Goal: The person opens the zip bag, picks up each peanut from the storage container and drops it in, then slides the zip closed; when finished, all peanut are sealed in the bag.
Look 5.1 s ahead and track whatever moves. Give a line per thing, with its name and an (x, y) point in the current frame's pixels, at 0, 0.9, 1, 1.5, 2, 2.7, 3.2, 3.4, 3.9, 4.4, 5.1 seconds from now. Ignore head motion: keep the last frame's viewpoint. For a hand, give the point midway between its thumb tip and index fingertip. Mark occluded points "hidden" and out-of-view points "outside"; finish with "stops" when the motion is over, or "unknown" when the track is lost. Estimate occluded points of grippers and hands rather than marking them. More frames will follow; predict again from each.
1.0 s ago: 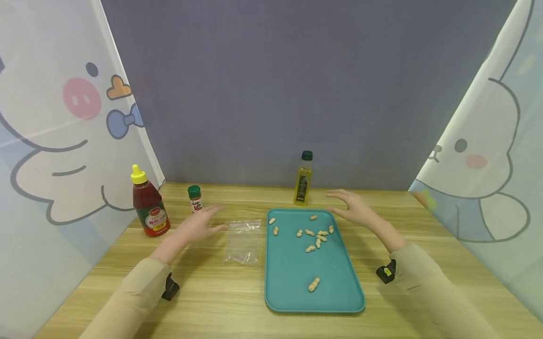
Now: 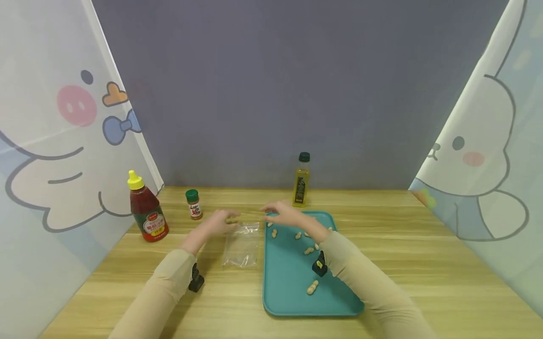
clear plastic zip bag: (242, 245) (243, 249) (243, 249) (235, 246) (236, 241) (236, 239) (235, 230) (237, 228) (245, 222) (243, 228) (243, 228)
left hand: (236, 222) (227, 237) (228, 237) (232, 224) (241, 218) (241, 216) (243, 214) (241, 216) (234, 219) stops
right hand: (258, 217) (248, 228) (247, 228) (246, 227) (250, 222) (249, 222) (246, 218) (249, 218) (257, 215) (254, 222) (258, 218)

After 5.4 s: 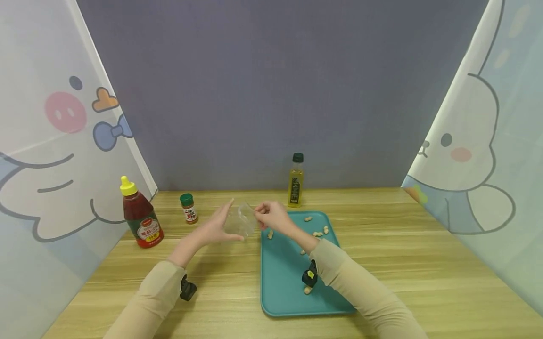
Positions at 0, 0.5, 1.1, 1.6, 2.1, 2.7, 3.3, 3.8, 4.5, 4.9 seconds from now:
peanut in shell: hidden hidden hidden hidden (315, 239) (315, 239) (315, 240) (316, 242) (304, 225) (282, 221)
left hand: (235, 220) (228, 225) (244, 221) (241, 223) (242, 225) (246, 226) stops
right hand: (251, 217) (251, 217) (248, 221) (253, 223) (287, 222) (317, 236) (319, 244) (319, 247) (307, 232) (284, 227)

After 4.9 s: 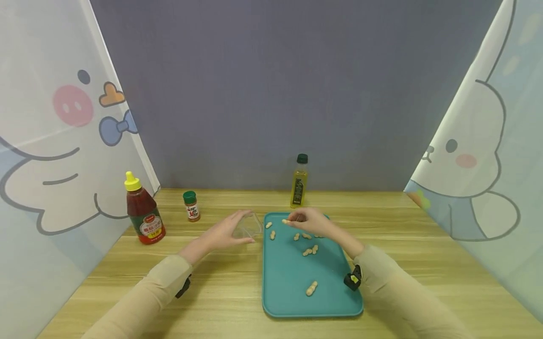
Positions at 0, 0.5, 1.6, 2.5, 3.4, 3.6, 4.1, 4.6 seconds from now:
peanut in shell: (286, 221) (261, 223) hidden hidden hidden hidden hidden hidden
large peanut in shell: (311, 288) (311, 288) (311, 288) (311, 288) (311, 288) (312, 290) (308, 284) (301, 268)
right hand: (287, 228) (262, 229) (260, 230) (300, 264) (313, 296) (315, 297) (313, 291) (304, 271)

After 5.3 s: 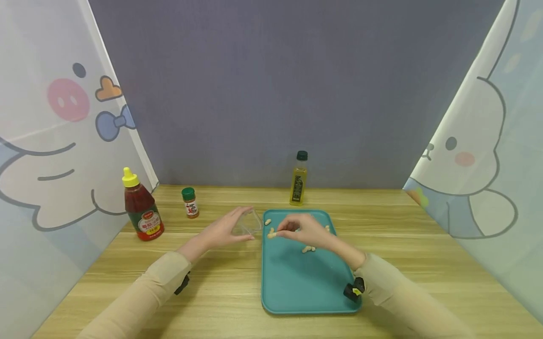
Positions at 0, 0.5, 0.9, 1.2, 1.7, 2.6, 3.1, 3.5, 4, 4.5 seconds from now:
large peanut in shell: (274, 234) (260, 225) (257, 228) hidden hidden hidden hidden hidden hidden hidden
right hand: (277, 239) (262, 229) (258, 231) (259, 230) (263, 230) (309, 240) (314, 252) (317, 254) (320, 257) (315, 251)

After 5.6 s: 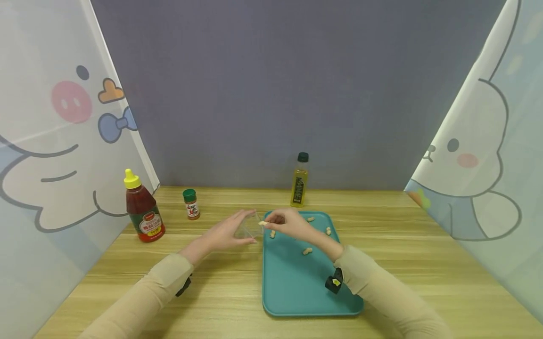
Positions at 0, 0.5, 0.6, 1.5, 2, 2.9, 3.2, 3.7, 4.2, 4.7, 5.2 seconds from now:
peanut in shell: (307, 251) (307, 251) (307, 251) (307, 251) (307, 251) (308, 253) (310, 253) (312, 254) (311, 253) (298, 238) (274, 228)
right hand: (263, 230) (259, 232) (259, 232) (268, 233) (289, 242) (307, 258) (313, 259) (314, 260) (314, 259) (298, 245) (274, 235)

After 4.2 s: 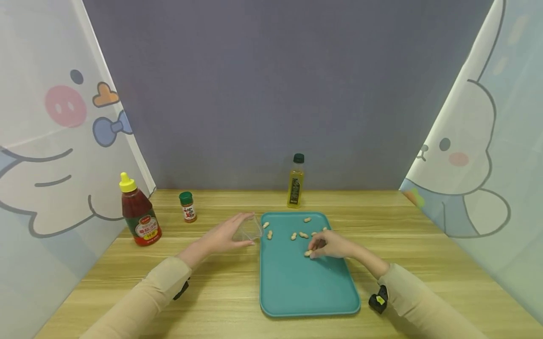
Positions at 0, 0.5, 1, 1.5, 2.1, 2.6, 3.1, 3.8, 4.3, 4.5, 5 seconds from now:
peanut in shell: (308, 253) (295, 238) (270, 228) (254, 235) hidden hidden hidden hidden hidden hidden hidden
right hand: (311, 259) (295, 245) (271, 235) (254, 234) (257, 234) (269, 231) (286, 232) (289, 242) (290, 246) stops

